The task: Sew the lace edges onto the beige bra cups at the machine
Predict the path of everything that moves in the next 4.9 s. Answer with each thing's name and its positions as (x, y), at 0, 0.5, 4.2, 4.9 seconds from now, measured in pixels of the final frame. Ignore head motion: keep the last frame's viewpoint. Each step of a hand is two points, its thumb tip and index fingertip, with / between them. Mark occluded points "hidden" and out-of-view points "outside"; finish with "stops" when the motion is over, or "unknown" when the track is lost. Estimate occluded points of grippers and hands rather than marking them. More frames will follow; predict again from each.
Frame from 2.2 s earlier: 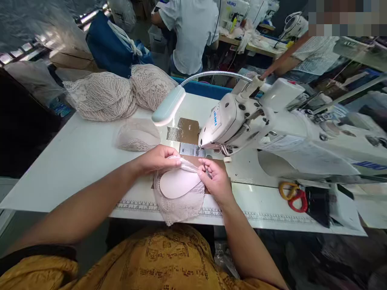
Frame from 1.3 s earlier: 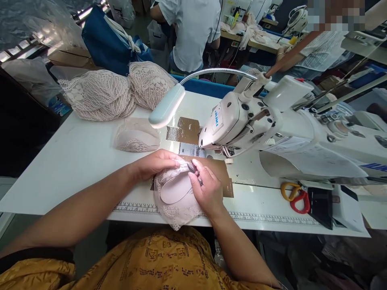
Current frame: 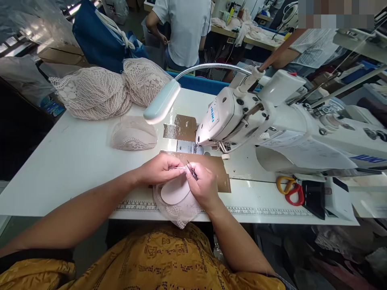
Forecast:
beige lace bra cup: (177, 196) (180, 193) (177, 188) (169, 190)
small dark thread snips: (192, 170) (218, 175) hidden (196, 162)
left hand: (185, 171)/(180, 178) (183, 169)/(179, 171) (190, 168)/(188, 166) (183, 163)/(184, 167)
right hand: (187, 169)/(185, 170) (207, 171)/(204, 177) unknown

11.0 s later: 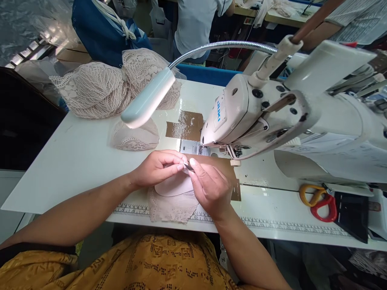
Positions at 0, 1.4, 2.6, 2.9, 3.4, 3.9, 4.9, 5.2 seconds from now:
small dark thread snips: (189, 168) (198, 173) (195, 172) (195, 172) (191, 168) (190, 168) (199, 172) (198, 172)
right hand: (193, 171)/(191, 158) (189, 171)/(186, 165) (192, 173)/(191, 159) (191, 173)/(191, 159) (192, 172)/(192, 159) (193, 171)/(192, 159) (188, 171)/(189, 164) (189, 171)/(188, 176)

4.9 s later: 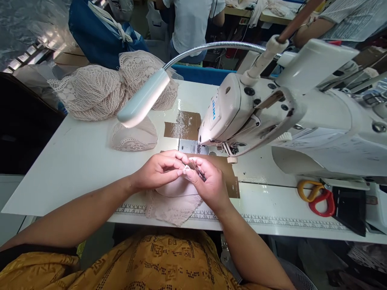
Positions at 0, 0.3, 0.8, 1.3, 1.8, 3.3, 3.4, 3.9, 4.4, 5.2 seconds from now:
small dark thread snips: (197, 171) (197, 171) (199, 170) (197, 171) (189, 165) (186, 168) (186, 168) (202, 172) (203, 169) (203, 164)
left hand: (184, 171)/(189, 174) (183, 172)/(187, 177) (184, 172)/(187, 177) (181, 165)/(184, 168) (182, 165)/(186, 168) (183, 168)/(187, 173) (182, 168)/(187, 173) (183, 173)/(188, 176) (183, 170)/(181, 173) (181, 159)/(177, 166)
right hand: (187, 170)/(187, 163) (187, 169)/(187, 175) (190, 168)/(192, 174) (192, 171)/(191, 156) (190, 170)/(189, 156) (192, 170)/(184, 157) (192, 170)/(185, 157) (191, 168)/(194, 175) (194, 165)/(194, 173) (195, 166)/(197, 174)

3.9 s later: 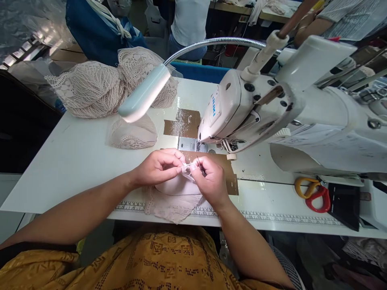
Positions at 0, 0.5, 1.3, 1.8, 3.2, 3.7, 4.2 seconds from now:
small dark thread snips: (201, 169) (203, 166) (202, 161) (201, 163) stops
left hand: (183, 169)/(188, 173) (182, 167)/(181, 170) (181, 156)/(176, 163) (184, 162)/(180, 166) (182, 152)/(171, 164) (185, 165)/(178, 167) (184, 164)/(172, 162)
right hand: (191, 165)/(193, 172) (194, 162)/(194, 170) (194, 163)/(196, 171) (191, 163)/(192, 172) (187, 165)/(190, 170) (189, 166)/(190, 167) (185, 165)/(188, 166)

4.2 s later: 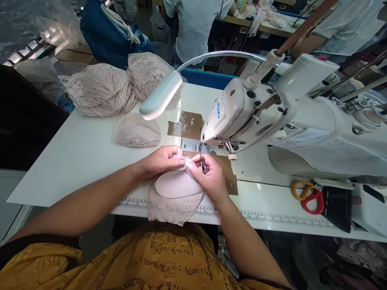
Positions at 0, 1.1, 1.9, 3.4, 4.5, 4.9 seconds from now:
left hand: (189, 162)/(177, 161) (186, 163)/(180, 157) (188, 161)/(188, 155) (190, 162)/(189, 167) (188, 163)/(188, 170) (189, 165)/(188, 174)

